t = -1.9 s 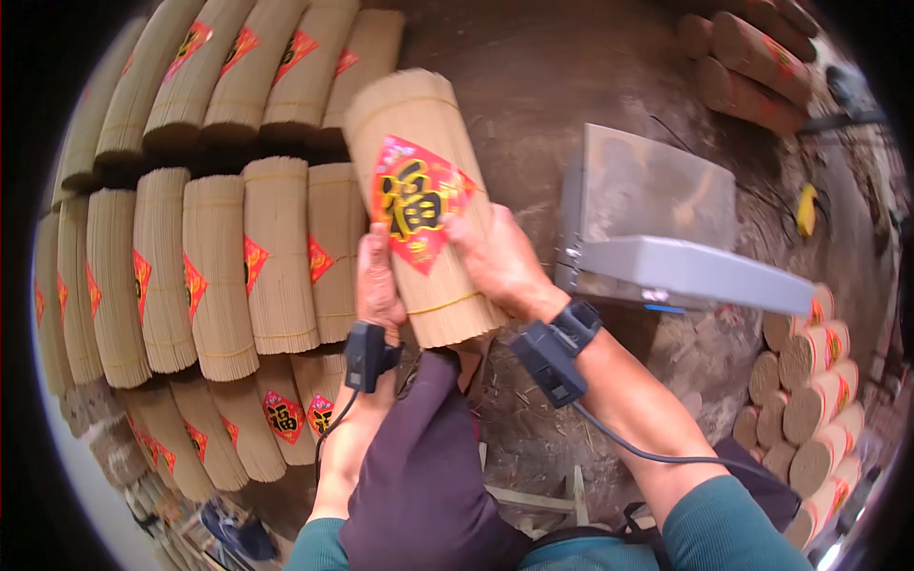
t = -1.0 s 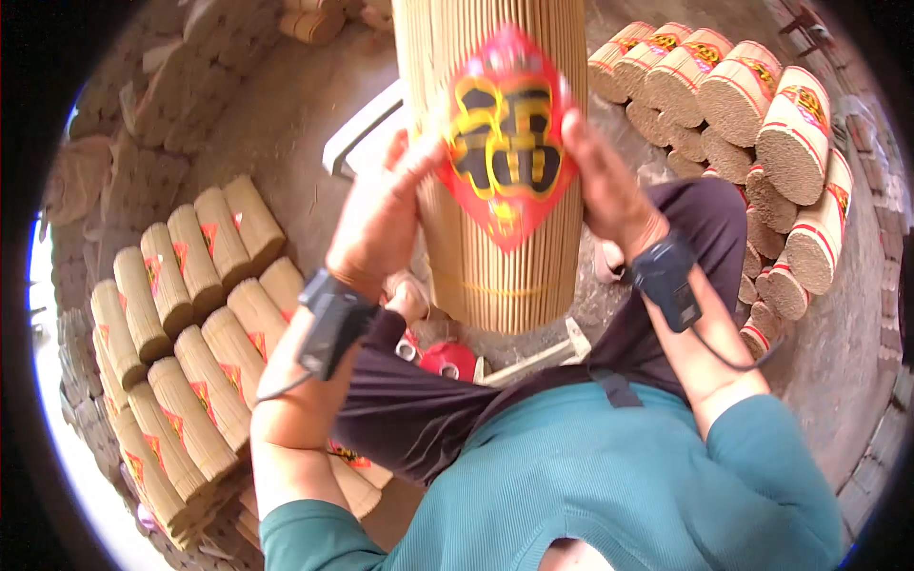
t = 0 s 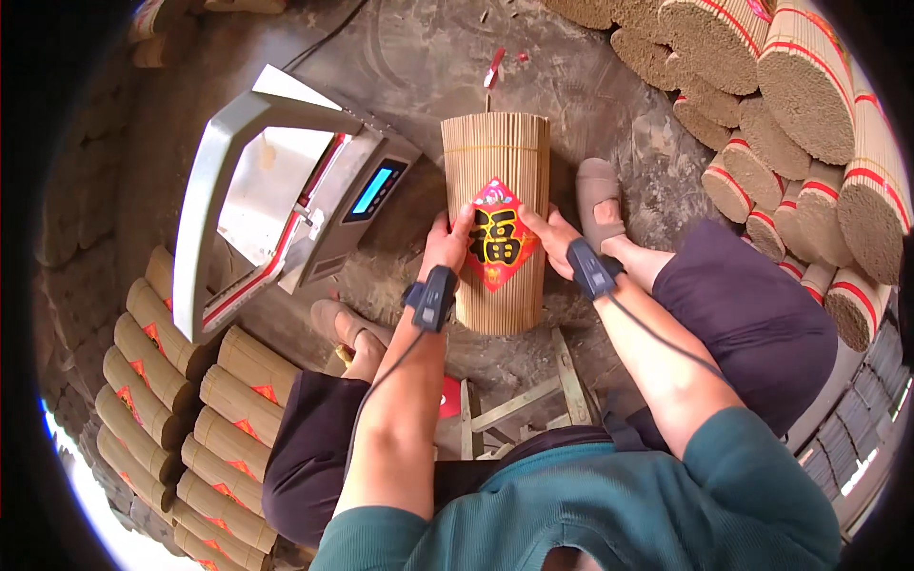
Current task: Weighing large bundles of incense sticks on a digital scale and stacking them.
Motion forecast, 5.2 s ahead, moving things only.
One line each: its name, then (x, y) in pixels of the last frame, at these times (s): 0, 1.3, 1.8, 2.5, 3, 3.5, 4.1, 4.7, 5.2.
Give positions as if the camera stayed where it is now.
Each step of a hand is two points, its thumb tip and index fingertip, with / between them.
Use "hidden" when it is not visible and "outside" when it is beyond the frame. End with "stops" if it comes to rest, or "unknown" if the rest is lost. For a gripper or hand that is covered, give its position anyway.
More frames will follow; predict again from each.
incense stick bundle with red diamond label: (497, 223) (497, 226) (500, 224) (501, 239) (509, 266) (508, 299) (516, 298) (470, 324) (413, 424)
left hand: (467, 205)/(464, 210) (462, 201)/(456, 212) (481, 201)/(459, 205) (506, 273)/(463, 207) (491, 301)/(464, 253) (473, 309)/(474, 267) (483, 316)/(450, 253) (346, 346)/(409, 259) (299, 466)/(378, 349)
right hand: (524, 208)/(523, 199) (534, 181)/(520, 191) (520, 196)/(543, 201) (535, 259)/(525, 194) (576, 268)/(535, 232) (538, 241)/(504, 250) (541, 262)/(518, 224) (540, 263)/(468, 244) outside/(234, 533)

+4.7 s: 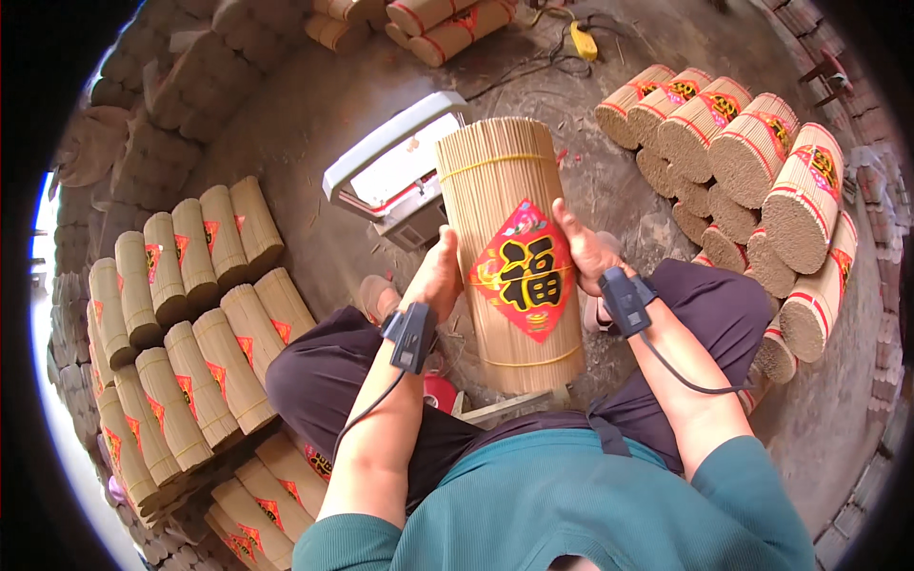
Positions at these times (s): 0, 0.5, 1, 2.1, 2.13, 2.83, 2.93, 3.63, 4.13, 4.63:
incense stick bundle with red diamond label: (511, 257) (473, 266) (468, 273) (452, 257) (450, 256) (443, 237) stops
left hand: (443, 231)/(481, 227) (379, 267)/(471, 223) (374, 269)/(462, 225) (417, 249)/(440, 246) (414, 248)/(437, 244) (409, 233)/(435, 233) (408, 232)/(434, 233) (408, 225)/(438, 227) (430, 255)/(447, 249) (439, 261)/(453, 254)
right hand: (561, 202)/(523, 217) (453, 285)/(481, 131) (442, 323)/(424, 207) (468, 232)/(455, 225) (463, 230)/(451, 224) (456, 209)/(447, 213) (454, 211)/(447, 213) (465, 222)/(461, 241) (466, 249)/(475, 226) (464, 242)/(480, 227)

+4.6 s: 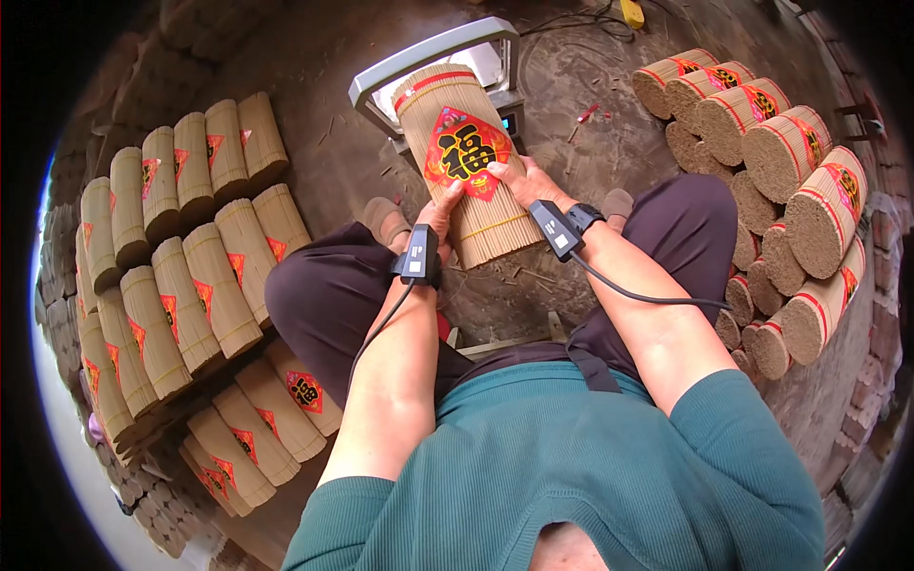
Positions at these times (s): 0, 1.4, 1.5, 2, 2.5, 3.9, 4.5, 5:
incense stick bundle with red diamond label: (466, 163) (440, 102) (439, 101) (439, 99) (444, 99) (437, 97) (454, 132) (500, 174)
left hand: (459, 183)/(471, 181) (423, 108)/(445, 117) (422, 107)/(445, 115) (422, 106)/(446, 113) (425, 105)/(448, 115) (434, 126)/(443, 124) (445, 169)/(463, 168) (475, 270)/(486, 213)
right hand: (487, 169)/(503, 159) (460, 101)/(485, 104) (459, 100)/(482, 104) (459, 97)/(471, 104) (468, 97)/(478, 105) unknown

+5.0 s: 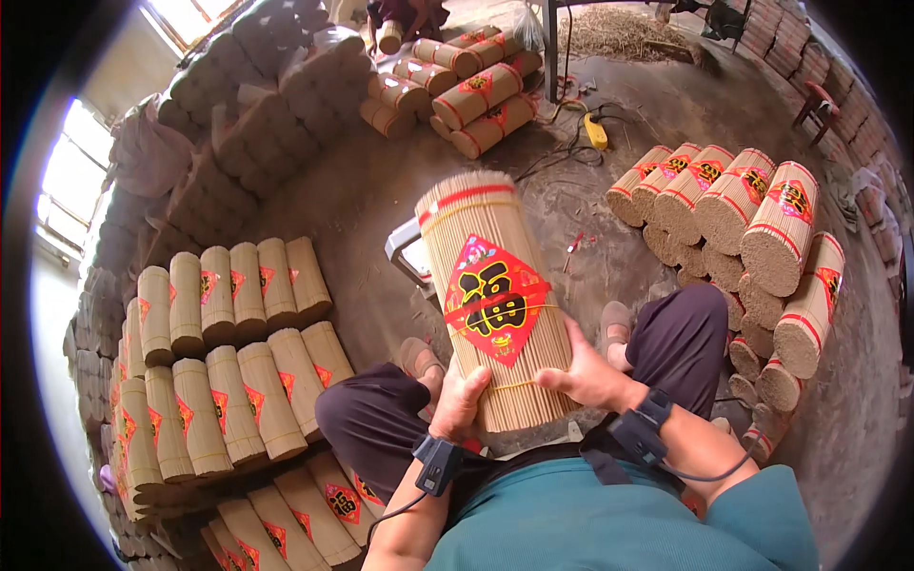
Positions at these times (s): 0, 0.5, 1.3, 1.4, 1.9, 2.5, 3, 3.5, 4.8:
incense stick bundle with red diamond label: (497, 303) (555, 236) (475, 255) (459, 280) (492, 307) (493, 319) (479, 297) (483, 304) (493, 306)
left hand: (484, 368)/(493, 334) (472, 345)/(488, 315) (357, 341)/(401, 257) (354, 329)/(396, 267) (410, 287)/(470, 270) (464, 293)/(478, 297) (450, 277)/(466, 282) (457, 280)/(470, 286) (461, 275)/(469, 280)
right hand: (538, 368)/(554, 311) (649, 230)/(574, 214) (546, 384)/(518, 324) (545, 357)/(523, 308) (531, 262)/(508, 265) (495, 304)/(510, 284) (476, 284)/(483, 272) (483, 289)/(491, 280) (487, 282)/(493, 283)

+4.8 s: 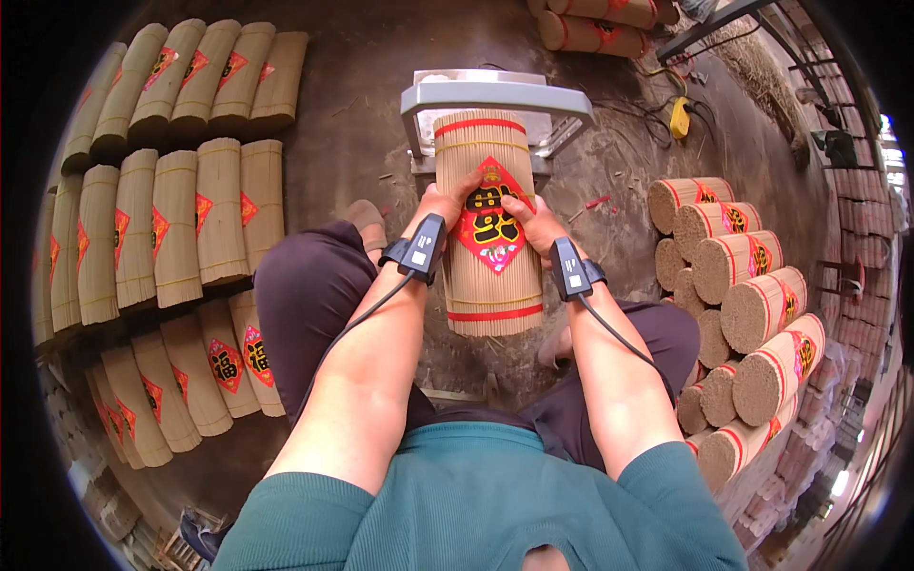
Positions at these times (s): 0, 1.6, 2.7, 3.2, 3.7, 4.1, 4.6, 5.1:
incense stick bundle with red diamond label: (488, 223) (612, 269) (579, 294) (573, 290) (569, 288) (569, 280) (559, 288) (551, 296)
left hand: (479, 171)/(478, 177) (579, 317)/(587, 234) (548, 322)/(562, 249) (493, 304)/(493, 257) (494, 286)/(481, 259) (502, 273)/(486, 265) (510, 239)/(487, 259) (541, 244)/(560, 261)
right hand: (502, 196)/(501, 194) (598, 328)/(605, 290) (610, 294)/(589, 287) (629, 317)/(638, 294) (549, 295)/(573, 245) (554, 276)/(584, 230) (647, 247)/(659, 240) (595, 272)/(576, 272)

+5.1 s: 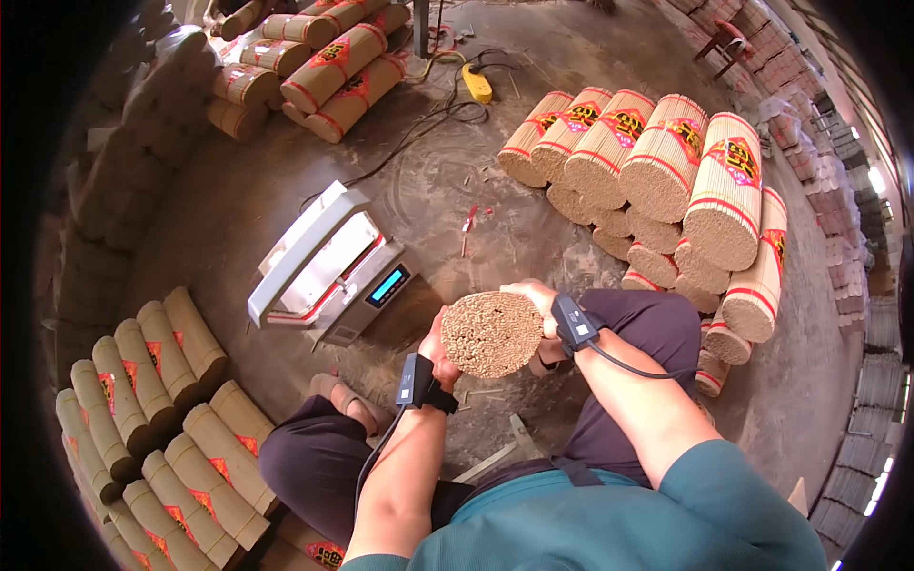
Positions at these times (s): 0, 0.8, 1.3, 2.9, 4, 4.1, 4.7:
incense stick bundle with red diamond label: (490, 333) (538, 328) (625, 375) (545, 366) (516, 388) stops
left hand: (446, 304)/(470, 302) (454, 410)/(482, 325) (521, 456)/(517, 351) (449, 460)/(497, 363) (473, 496)/(447, 341) (473, 496)/(446, 341) (452, 474)/(451, 346)
right hand: (501, 286)/(488, 299) (690, 402)/(610, 265) (742, 444)/(707, 317) (749, 209)/(827, 84) (575, 293)/(627, 260) (573, 293)/(625, 262) (672, 247)/(656, 166)

